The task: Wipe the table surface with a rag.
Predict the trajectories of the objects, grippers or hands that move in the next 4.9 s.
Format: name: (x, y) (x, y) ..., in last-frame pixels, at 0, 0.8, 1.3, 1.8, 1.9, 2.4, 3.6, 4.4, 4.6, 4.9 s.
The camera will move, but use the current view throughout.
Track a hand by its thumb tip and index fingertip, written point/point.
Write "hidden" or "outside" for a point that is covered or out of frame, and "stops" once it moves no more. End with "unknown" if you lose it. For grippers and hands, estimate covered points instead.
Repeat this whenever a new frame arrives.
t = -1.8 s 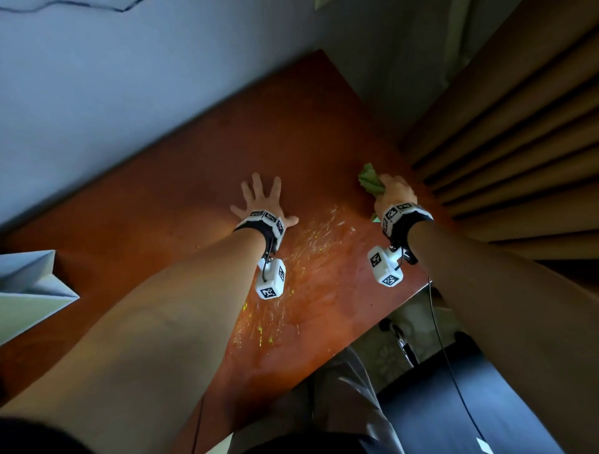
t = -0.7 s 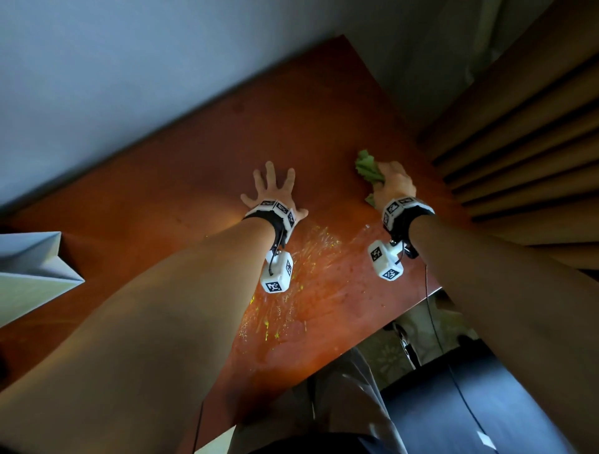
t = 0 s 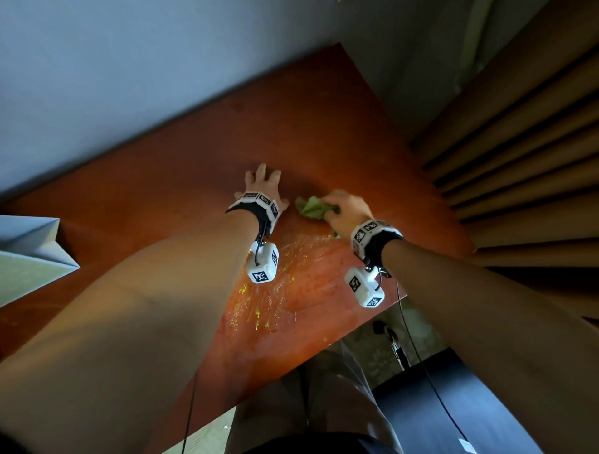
green rag: (315, 208) (345, 218) (453, 203) (352, 193) (331, 211) (343, 171) (335, 210) (415, 222) (377, 225) (311, 257)
left hand: (286, 203)/(277, 173) (315, 216)/(299, 171) (315, 216)/(299, 170) (316, 216)/(299, 171) (314, 216)/(299, 172) (285, 212)/(266, 175) (290, 227)/(273, 183) (312, 235)/(300, 188) (311, 235)/(300, 188) (302, 231)/(297, 191)
right hand: (328, 210)/(317, 201) (357, 226)/(346, 209) (443, 217)/(452, 208) (374, 212)/(359, 194) (353, 223)/(336, 207) (359, 190)/(349, 171) (355, 227)/(339, 209) (423, 243)/(424, 224) (390, 247)/(378, 225) (334, 273)/(309, 255)

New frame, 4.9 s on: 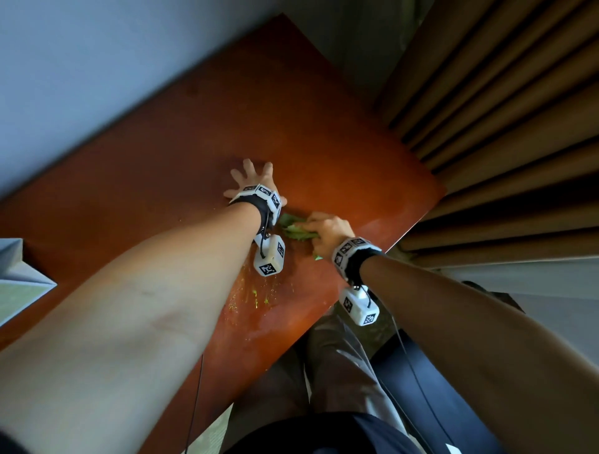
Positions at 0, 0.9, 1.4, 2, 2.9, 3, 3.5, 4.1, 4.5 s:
green rag: (297, 227) (332, 223) (316, 204) (270, 224) (269, 143) (255, 153) (230, 224) (227, 154) (202, 213)
left hand: (283, 203)/(270, 166) (308, 217)/(300, 169) (276, 204)/(265, 170) (250, 210)/(239, 173) (225, 208)/(201, 172) (225, 209)/(201, 173) (202, 218)/(179, 187) (205, 220)/(172, 183) (189, 230)/(168, 187)
right hand: (321, 238)/(294, 226) (353, 233)/(337, 216) (325, 212)/(318, 196) (291, 231)/(269, 215) (289, 159)/(277, 145) (280, 163)/(265, 150) (244, 217)/(230, 215) (252, 167)/(237, 153) (219, 211)/(202, 210)

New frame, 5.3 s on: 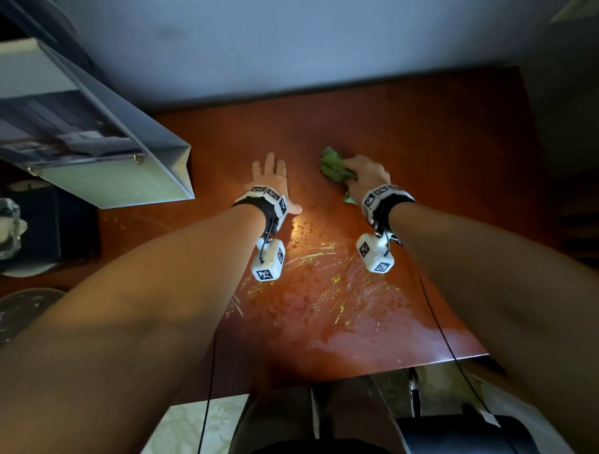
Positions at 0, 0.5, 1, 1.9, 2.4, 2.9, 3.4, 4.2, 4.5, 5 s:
green rag: (334, 167) (310, 217) (342, 159) (274, 202) (262, 223) (305, 165) (244, 211) (357, 195) (307, 225) (338, 233)
left hand: (299, 213)/(279, 161) (288, 221)/(261, 170) (286, 222)/(263, 171) (256, 241)/(248, 177) (254, 242)/(237, 179) (247, 242)/(224, 184) (240, 243)/(217, 184) (281, 240)/(271, 191) (276, 238)/(270, 190) (294, 238)/(287, 200)
right hand: (350, 180)/(340, 165) (320, 219)/(309, 206) (357, 174)/(350, 154) (286, 206)/(277, 199) (276, 222)/(262, 217) (316, 179)/(310, 160) (258, 207)/(247, 205) (371, 212)/(363, 189) (322, 233)/(308, 223) (351, 240)/(340, 229)

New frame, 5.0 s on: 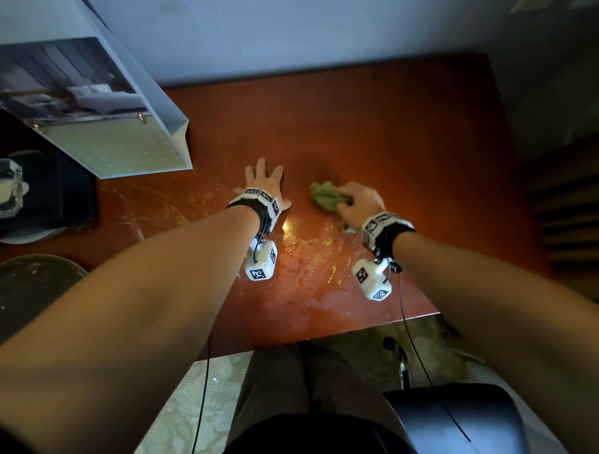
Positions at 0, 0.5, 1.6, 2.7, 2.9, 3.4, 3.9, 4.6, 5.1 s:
green rag: (328, 197) (340, 194) (391, 211) (439, 248) (400, 246) (343, 268) (423, 273) (309, 272) (359, 250)
left hand: (287, 205)/(279, 171) (294, 215)/(282, 170) (327, 235)/(326, 189) (337, 246)/(348, 199) (338, 247)/(350, 200) (333, 241)/(346, 204) (330, 254)/(346, 206) (295, 236)/(304, 205) (260, 281)/(251, 214)
right hand: (339, 203)/(330, 194) (360, 208)/(343, 189) (406, 229)/(398, 205) (444, 270)/(448, 249) (413, 265)/(410, 245) (355, 278)/(347, 263) (431, 298)/(433, 271) (324, 287)/(319, 259) (364, 271)/(371, 248)

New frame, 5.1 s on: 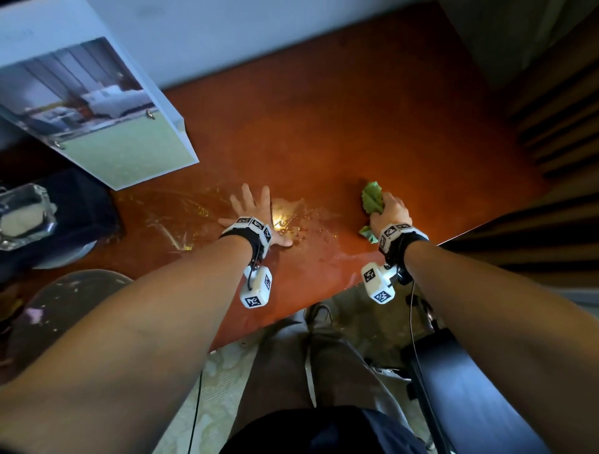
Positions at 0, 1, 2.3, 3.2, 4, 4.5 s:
green rag: (373, 199) (319, 196) (287, 181) (252, 193) (222, 226) (230, 157)
left hand: (290, 247)/(266, 189) (285, 256)/(262, 198) (234, 246)/(219, 191) (217, 241)/(200, 193) (200, 246)/(175, 198) (192, 251)/(165, 201)
right hand: (382, 217)/(382, 195) (331, 205)/(323, 189) (306, 187)/(292, 176) (262, 197)/(258, 193) (232, 222)/(223, 218) (246, 168)/(239, 160)

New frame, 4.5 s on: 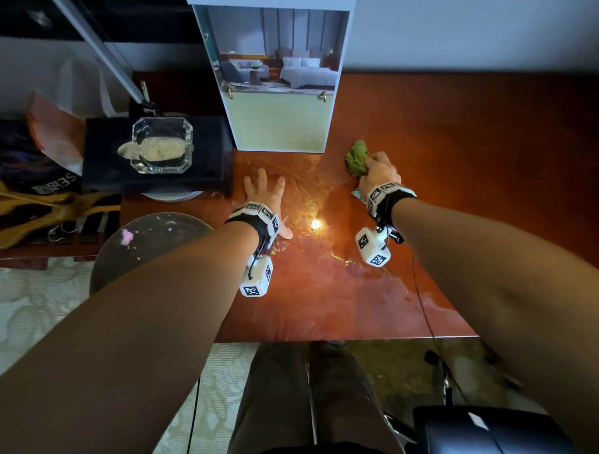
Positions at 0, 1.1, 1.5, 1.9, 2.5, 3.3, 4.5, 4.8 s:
green rag: (358, 160) (299, 163) (277, 218) (280, 171) (241, 164) (248, 191) (230, 224) (219, 205)
left hand: (288, 237)/(279, 179) (268, 241)/(260, 181) (267, 237)/(253, 189) (252, 238)/(200, 196) (250, 244)/(205, 201) (236, 259)/(198, 205) (205, 245)/(181, 201) (200, 247)/(181, 221)
right hand: (370, 178)/(363, 166) (315, 174)/(303, 167) (291, 215)/(279, 210) (294, 177)/(285, 171) (255, 171)/(245, 159) (270, 197)/(255, 190) (249, 232)/(232, 221) (238, 219)/(227, 204)

